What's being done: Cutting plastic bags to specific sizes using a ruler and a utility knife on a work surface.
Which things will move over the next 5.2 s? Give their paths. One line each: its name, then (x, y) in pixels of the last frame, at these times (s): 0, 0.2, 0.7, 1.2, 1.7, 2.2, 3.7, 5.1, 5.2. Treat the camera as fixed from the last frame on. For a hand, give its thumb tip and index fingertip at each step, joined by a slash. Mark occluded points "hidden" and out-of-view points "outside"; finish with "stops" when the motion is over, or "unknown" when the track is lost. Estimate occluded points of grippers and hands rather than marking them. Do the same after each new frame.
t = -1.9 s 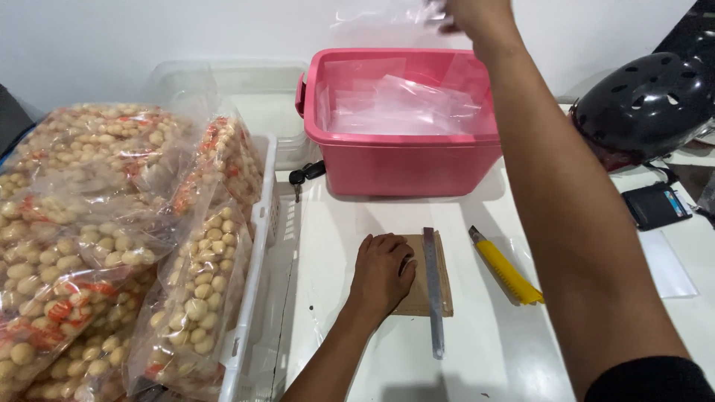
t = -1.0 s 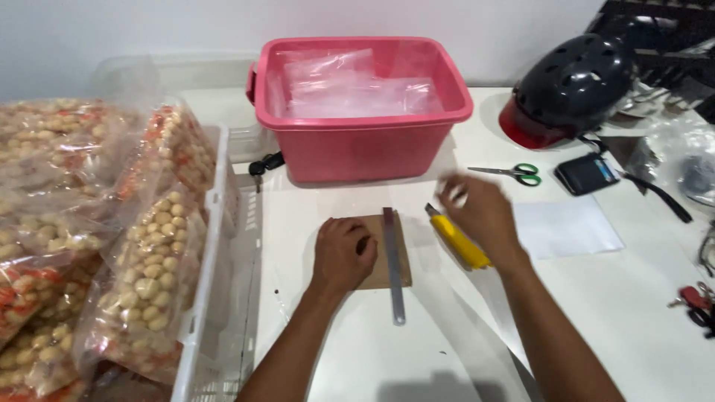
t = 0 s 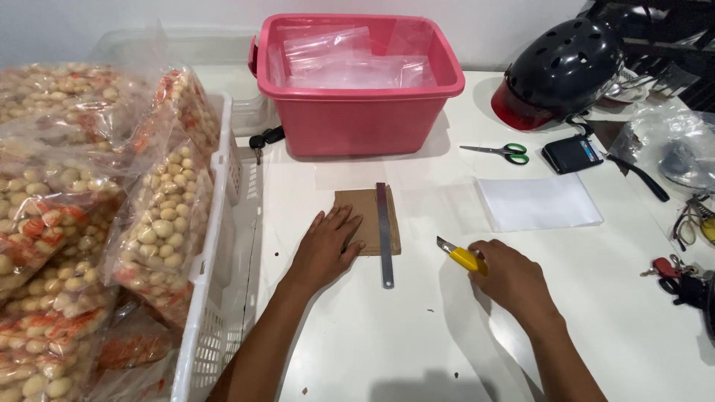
steel ruler: (384, 234) (384, 234) (389, 250) (384, 329) stops
stack of plastic bags: (538, 203) (538, 203) (538, 203) (538, 203) (538, 203) (538, 203) (489, 199) (582, 196) (582, 196)
flat clear plastic bag: (445, 209) (445, 209) (445, 209) (445, 209) (442, 206) (372, 214) stops
left hand: (362, 241)/(361, 218) (366, 241)/(363, 218) (357, 234)/(357, 215) (355, 231)/(356, 214) (355, 231)/(352, 209) (344, 206)/(333, 190) (368, 237)/(364, 218) stops
right hand: (473, 276)/(472, 250) (440, 250)/(436, 225) (381, 263)/(380, 252) (390, 305)/(391, 301) (424, 217)/(431, 212) (365, 222)/(363, 209) (430, 224)/(424, 209) (493, 210)/(501, 184) (452, 221)/(452, 187)

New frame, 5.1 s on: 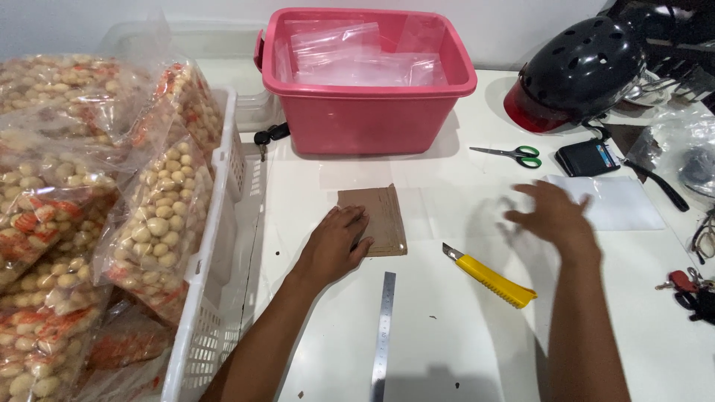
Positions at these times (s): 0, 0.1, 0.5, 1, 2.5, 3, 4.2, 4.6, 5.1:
steel ruler: (383, 335) (383, 335) (383, 335) (381, 346) (390, 240) (391, 231) (396, 249) (396, 246) (392, 235)
right hand: (502, 215)/(510, 187) (458, 225)/(459, 189) (400, 259)/(395, 239) (375, 337)/(382, 294) (396, 256)/(377, 204) (404, 274)/(400, 201) (369, 266)/(352, 181) (361, 240)/(362, 184) (395, 280)/(398, 197)

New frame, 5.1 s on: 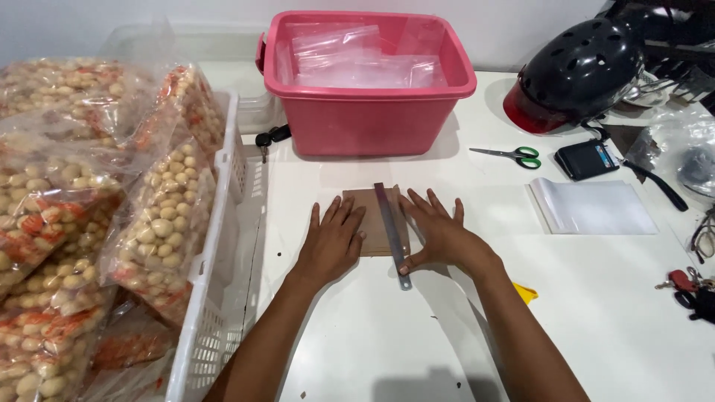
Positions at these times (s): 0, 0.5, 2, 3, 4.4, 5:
yellow utility knife: (521, 291) (521, 291) (521, 291) (521, 291) (483, 267) (433, 219)
left hand: (363, 230)/(364, 209) (361, 230)/(363, 209) (362, 232)/(365, 210) (388, 220)/(394, 197) (394, 240)/(390, 200) (397, 246)/(391, 200)
right hand: (395, 280)/(398, 198) (403, 272)/(401, 188) (408, 251)/(394, 185) (393, 274)/(383, 236) (477, 287)/(484, 270) (443, 215)/(434, 204)

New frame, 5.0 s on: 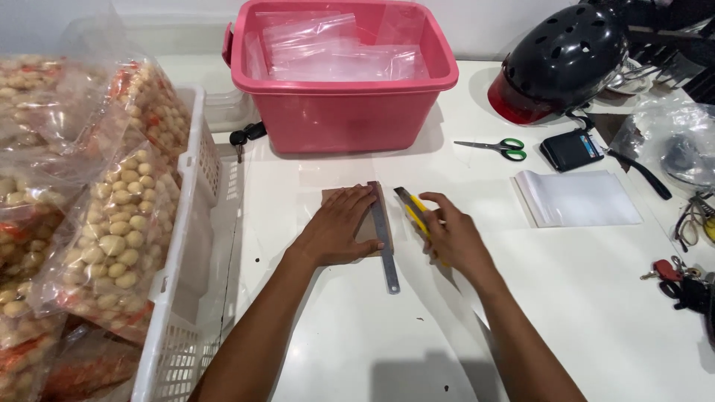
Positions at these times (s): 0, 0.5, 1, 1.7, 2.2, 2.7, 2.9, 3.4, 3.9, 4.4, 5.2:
yellow utility knife: (419, 219) (389, 205) (386, 204) (384, 196) (386, 195) (399, 257) (403, 242) (379, 201) (382, 232) (400, 197) (388, 193)
right hand: (429, 214)/(420, 201) (406, 205)/(400, 194) (395, 207)/(393, 198) (392, 200)/(396, 185) (391, 199)/(398, 185) (422, 269)/(412, 262) (423, 249)/(414, 234) (398, 210)/(393, 191) (403, 232)/(402, 236) (411, 225)/(404, 208) (412, 209)/(404, 177)

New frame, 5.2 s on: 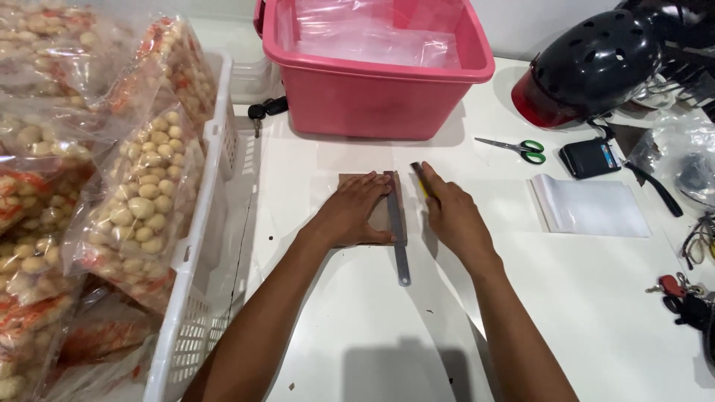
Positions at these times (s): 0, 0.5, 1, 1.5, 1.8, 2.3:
yellow utility knife: (423, 183) (414, 191) (406, 189) (408, 184) (408, 182) (404, 188)
right hand: (431, 202)/(425, 168) (418, 206)/(414, 179) (412, 201)/(408, 181) (416, 193)/(406, 177) (420, 192)/(407, 176) (416, 203)/(403, 193)

